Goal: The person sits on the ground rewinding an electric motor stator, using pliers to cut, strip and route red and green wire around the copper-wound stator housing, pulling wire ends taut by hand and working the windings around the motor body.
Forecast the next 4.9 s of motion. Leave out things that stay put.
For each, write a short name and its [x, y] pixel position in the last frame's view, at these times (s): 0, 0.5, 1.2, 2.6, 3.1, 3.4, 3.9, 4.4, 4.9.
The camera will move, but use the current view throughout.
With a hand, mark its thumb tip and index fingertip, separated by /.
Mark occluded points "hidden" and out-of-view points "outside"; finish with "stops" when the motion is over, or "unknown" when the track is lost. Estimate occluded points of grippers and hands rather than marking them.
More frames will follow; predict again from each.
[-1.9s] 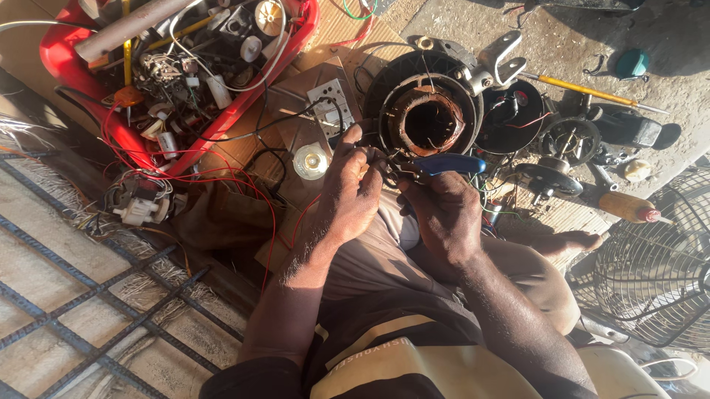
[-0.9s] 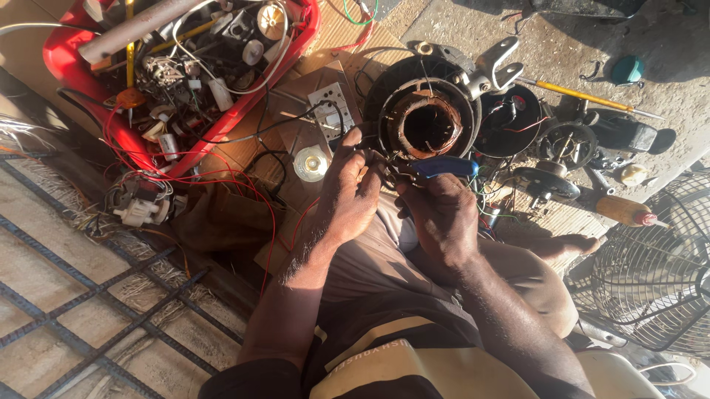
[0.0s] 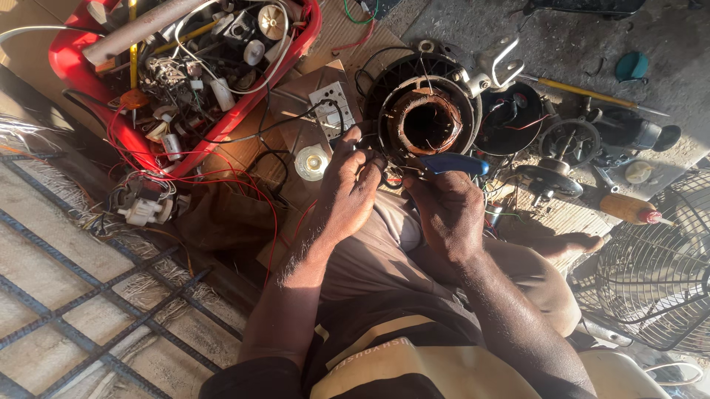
blue-handled pliers: [435, 166] [424, 171] [427, 167] [482, 218] [490, 215] [509, 207] [508, 195] [529, 196] [529, 196]
black lead wire: [377, 160] [376, 160] [376, 160] [372, 167] [377, 179] stops
left hand: [378, 161]/[375, 162] [380, 164]/[376, 159] [380, 166]/[377, 161] [377, 170]/[378, 163] [394, 183]/[388, 170] [392, 180]/[386, 171] [385, 178]/[383, 173] [387, 180]/[385, 172] [397, 188]/[388, 169]
right hand: [409, 182]/[411, 167] [405, 186]/[407, 180] [406, 183]/[405, 172] [477, 224]/[474, 219] [488, 220]/[483, 216] [497, 206]/[493, 201] [482, 186]/[477, 183] [447, 195]/[452, 189] [429, 193]/[424, 182]

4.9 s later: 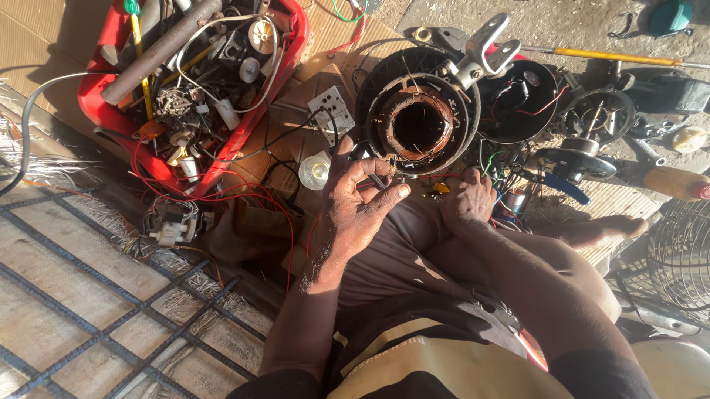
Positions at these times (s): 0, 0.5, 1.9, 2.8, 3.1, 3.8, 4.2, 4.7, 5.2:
small yellow-handled screwdriver: [442, 188] [477, 194] [432, 190] [430, 189] [425, 193] [478, 209] [437, 174] [453, 163] [506, 207]
black lead wire: [378, 180] [378, 176] [378, 176] [378, 176] [378, 174] [384, 172] [393, 166] stops
left hand: [404, 188]/[393, 169] [389, 177]/[388, 174] [390, 177]/[382, 171] [388, 177]/[382, 169] [388, 177]/[384, 167] [394, 173]/[390, 164] [403, 168]/[397, 155] [406, 162]/[399, 148] [409, 166]/[402, 153]
right hand: [446, 186]/[440, 174] [472, 203]/[476, 185] [439, 197]/[436, 183] [437, 194]/[436, 199] [446, 182]/[438, 205] [441, 214]/[446, 205] [413, 166]/[413, 150] [430, 160]/[433, 141] [473, 217]/[470, 215]

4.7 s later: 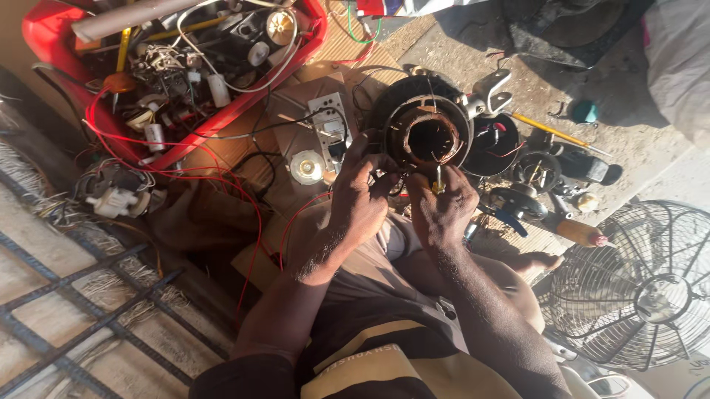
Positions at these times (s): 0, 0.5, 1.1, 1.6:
small yellow-handled screwdriver: [438, 184] [463, 233] [422, 215] [422, 215]
black lead wire: [385, 176] [383, 178] [364, 180] [364, 180]
left hand: [392, 178]/[390, 163] [392, 182]/[389, 169] [367, 223]/[368, 221] [390, 235]/[393, 229]
right hand: [417, 178]/[421, 163] [434, 238]/[430, 237] [445, 212]/[445, 207] [434, 213]/[482, 198]

